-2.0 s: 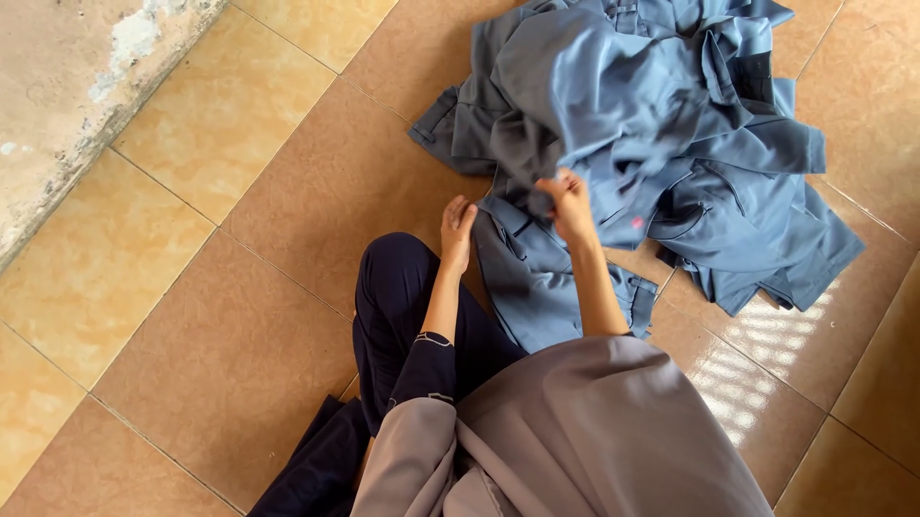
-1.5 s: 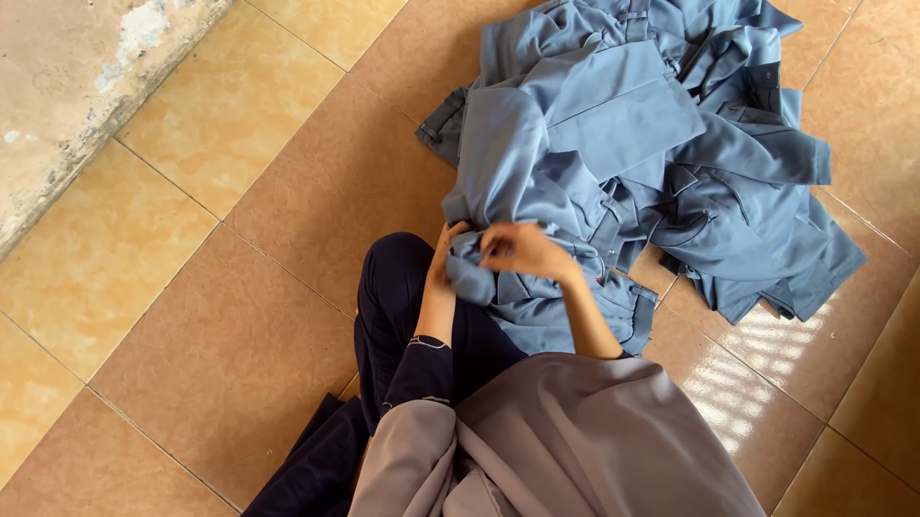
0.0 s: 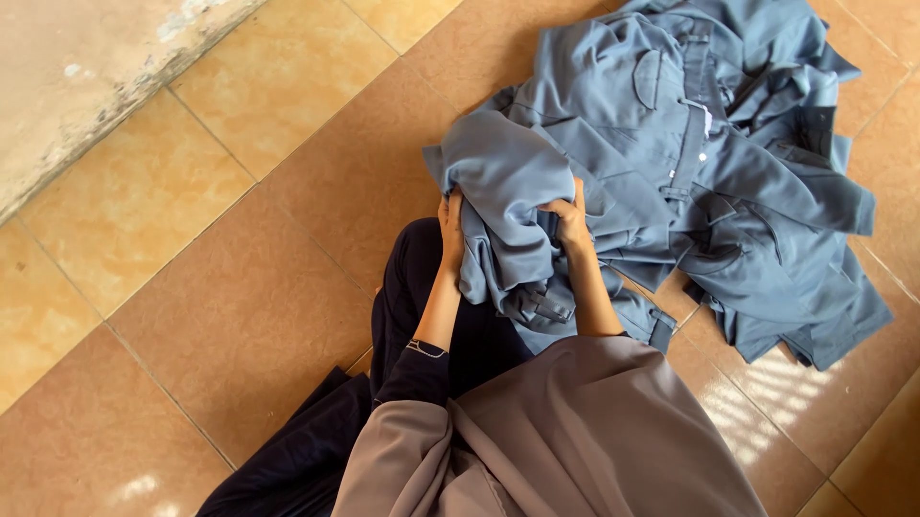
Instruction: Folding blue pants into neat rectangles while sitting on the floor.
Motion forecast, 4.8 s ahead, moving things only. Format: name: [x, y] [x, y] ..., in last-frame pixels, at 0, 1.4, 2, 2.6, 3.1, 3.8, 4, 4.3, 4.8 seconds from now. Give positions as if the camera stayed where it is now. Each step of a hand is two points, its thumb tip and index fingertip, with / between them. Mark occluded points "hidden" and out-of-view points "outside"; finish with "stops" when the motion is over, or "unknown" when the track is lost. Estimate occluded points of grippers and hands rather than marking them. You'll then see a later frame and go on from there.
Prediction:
blue pants: [506, 208] [240, 307] [254, 300] [221, 326] [217, 333] [220, 324] [232, 326] [247, 330] [231, 333]
left hand: [457, 192]/[462, 176] [231, 337]/[193, 356] [277, 350]/[253, 348] [265, 334]/[220, 341] [236, 334]/[232, 335] [201, 376]/[178, 380] [210, 401]/[185, 399] [213, 427]/[196, 422] [200, 418]/[177, 413]
right hand: [536, 209]/[550, 185] [297, 298]/[280, 277] [326, 263]/[345, 242] [296, 318]/[290, 311] [283, 349]/[257, 324] [290, 320]/[287, 304] [291, 278]/[300, 270] [315, 297]/[311, 288] [296, 268]/[296, 259]

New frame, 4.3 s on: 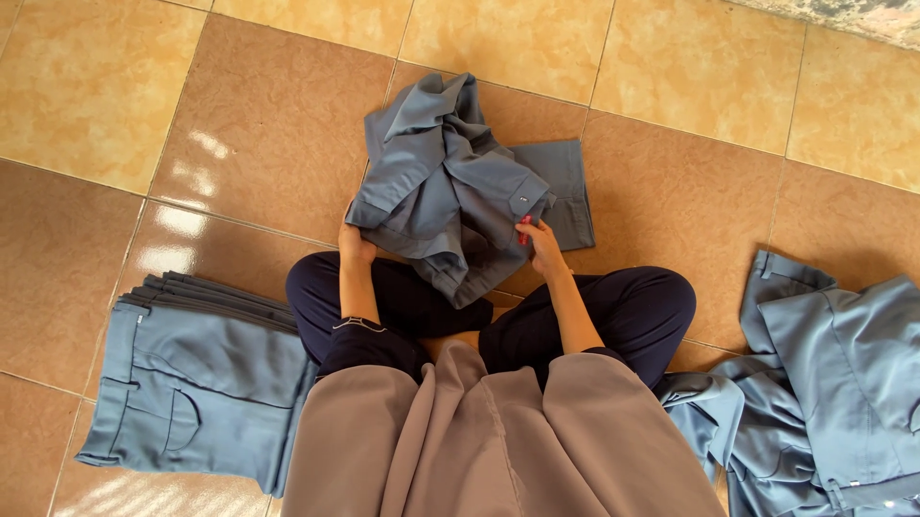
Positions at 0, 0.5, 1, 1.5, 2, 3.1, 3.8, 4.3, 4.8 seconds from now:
left hand: [366, 211]/[359, 193] [389, 210]/[375, 184] [378, 191]/[373, 190] [469, 208]/[464, 184] [437, 202]/[456, 173] [405, 186]/[419, 184] [375, 165]/[403, 178] [369, 151]/[408, 166] [371, 153]/[401, 164]
right hand: [517, 225]/[520, 216] [542, 199]/[545, 191] [547, 203]/[548, 197] [469, 206]/[466, 191] [476, 199]/[470, 168] [530, 166]/[524, 152] [540, 148]/[525, 143] [511, 199]/[518, 170] [553, 167]/[541, 148]

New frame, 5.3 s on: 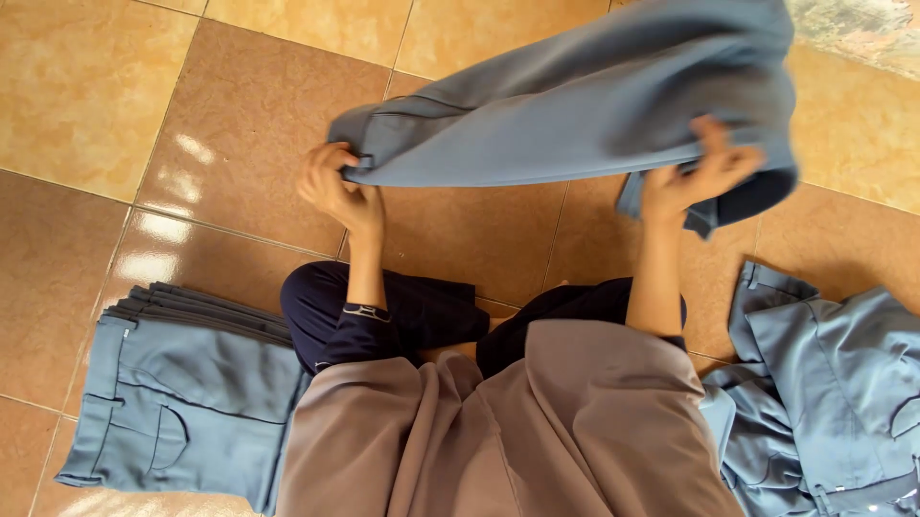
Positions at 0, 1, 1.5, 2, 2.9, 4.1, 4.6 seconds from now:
blue pants: [589, 115] [535, 168] [528, 171] [521, 170] [476, 185] [474, 196] [474, 197]
left hand: [352, 159]/[356, 160] [470, 255]/[475, 238] [469, 239]/[468, 240] [455, 206]/[454, 197] [369, 163]/[368, 162] [342, 152]/[341, 149] [331, 154]/[313, 159]
right hand: [685, 142]/[695, 122] [538, 230]/[533, 215] [531, 228]/[530, 214] [545, 230]/[550, 206] [566, 237]/[590, 204] [576, 250]/[574, 239] [590, 234]/[589, 230]

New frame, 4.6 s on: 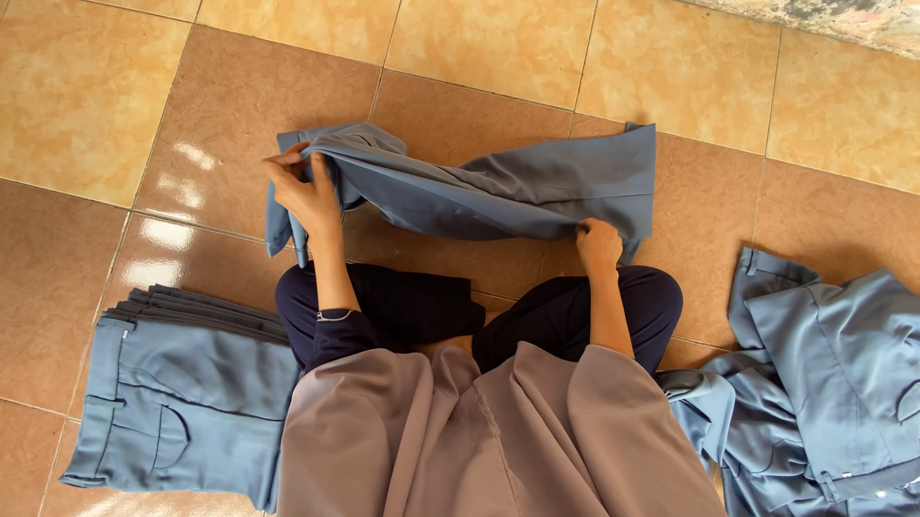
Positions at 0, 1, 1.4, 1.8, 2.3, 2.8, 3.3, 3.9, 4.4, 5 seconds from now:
blue pants: [463, 194] [448, 112] [457, 160] [452, 157] [389, 153] [389, 154] [387, 154] [364, 158] stops
left hand: [316, 153]/[297, 158] [313, 179]/[296, 168] [367, 222]/[360, 185] [431, 233]/[409, 187] [359, 216]/[322, 182] [402, 233]/[389, 189] [394, 224]/[378, 194] [363, 213]/[340, 194] [389, 230]/[363, 188] [385, 232]/[369, 192]
right hand: [582, 230]/[581, 226] [652, 187]/[647, 173] [590, 225]/[585, 219] [576, 231]/[584, 211] [590, 218]/[621, 205] [598, 212]/[623, 213] [616, 196]/[622, 194] [592, 214]/[610, 204] [589, 213]/[601, 214] [598, 210]/[620, 219]

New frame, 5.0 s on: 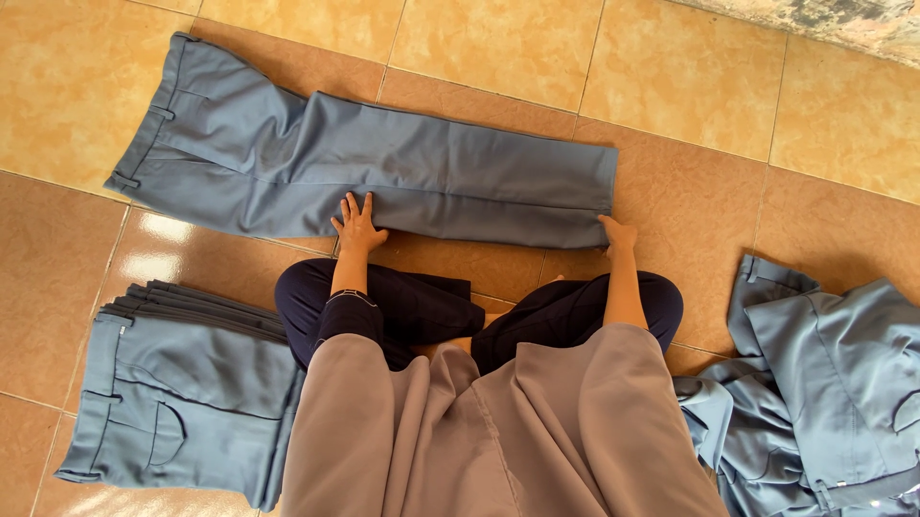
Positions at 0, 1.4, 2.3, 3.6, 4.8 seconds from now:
blue pants: [367, 158] [384, 164] [367, 159] [347, 155] [470, 172]
left hand: [383, 234]/[367, 193] [449, 205]/[448, 208] [419, 197]/[414, 182] [356, 205]/[345, 205] [409, 210]/[377, 187]
right hand: [597, 215]/[619, 224] [537, 225]/[538, 214] [528, 254]/[531, 201] [518, 223]/[523, 227] [630, 208]/[636, 204]

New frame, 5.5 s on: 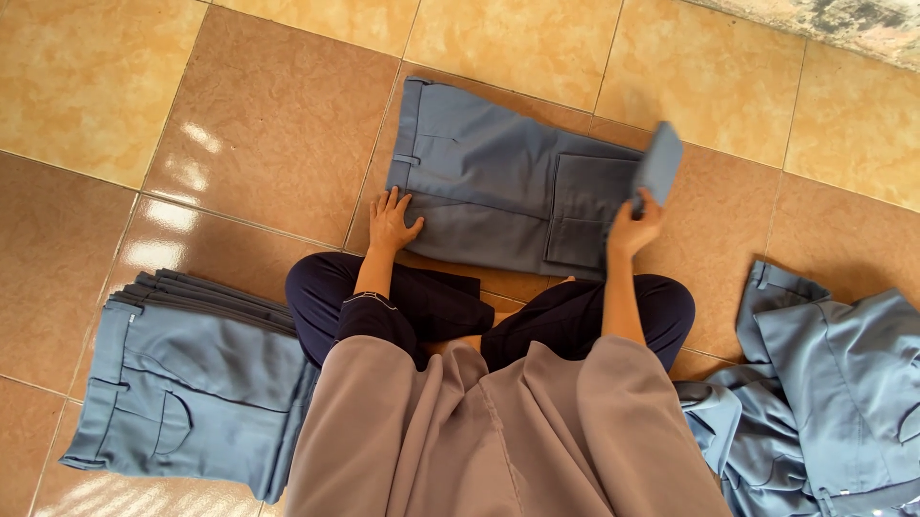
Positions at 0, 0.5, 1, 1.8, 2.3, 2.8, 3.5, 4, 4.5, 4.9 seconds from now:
blue pants: [517, 184] [504, 182] [488, 181] [459, 182] [458, 178] [469, 160] [488, 168] stops
left hand: [422, 220]/[409, 194] [433, 214]/[426, 201] [511, 217]/[507, 206] [378, 188]/[376, 177] [394, 197]/[368, 183] [433, 218]/[445, 201] [443, 228]/[420, 226] [442, 227]/[419, 234] [446, 224]/[434, 219] [431, 224]/[408, 226]
right hand: [629, 203]/[641, 188] [530, 225]/[533, 209] [503, 238]/[507, 223] [545, 234]/[536, 204] [538, 239]/[514, 209] [498, 246]/[505, 236] [548, 212]/[574, 195] [558, 219]/[560, 232] [561, 205]/[562, 211] [549, 226]/[556, 221]

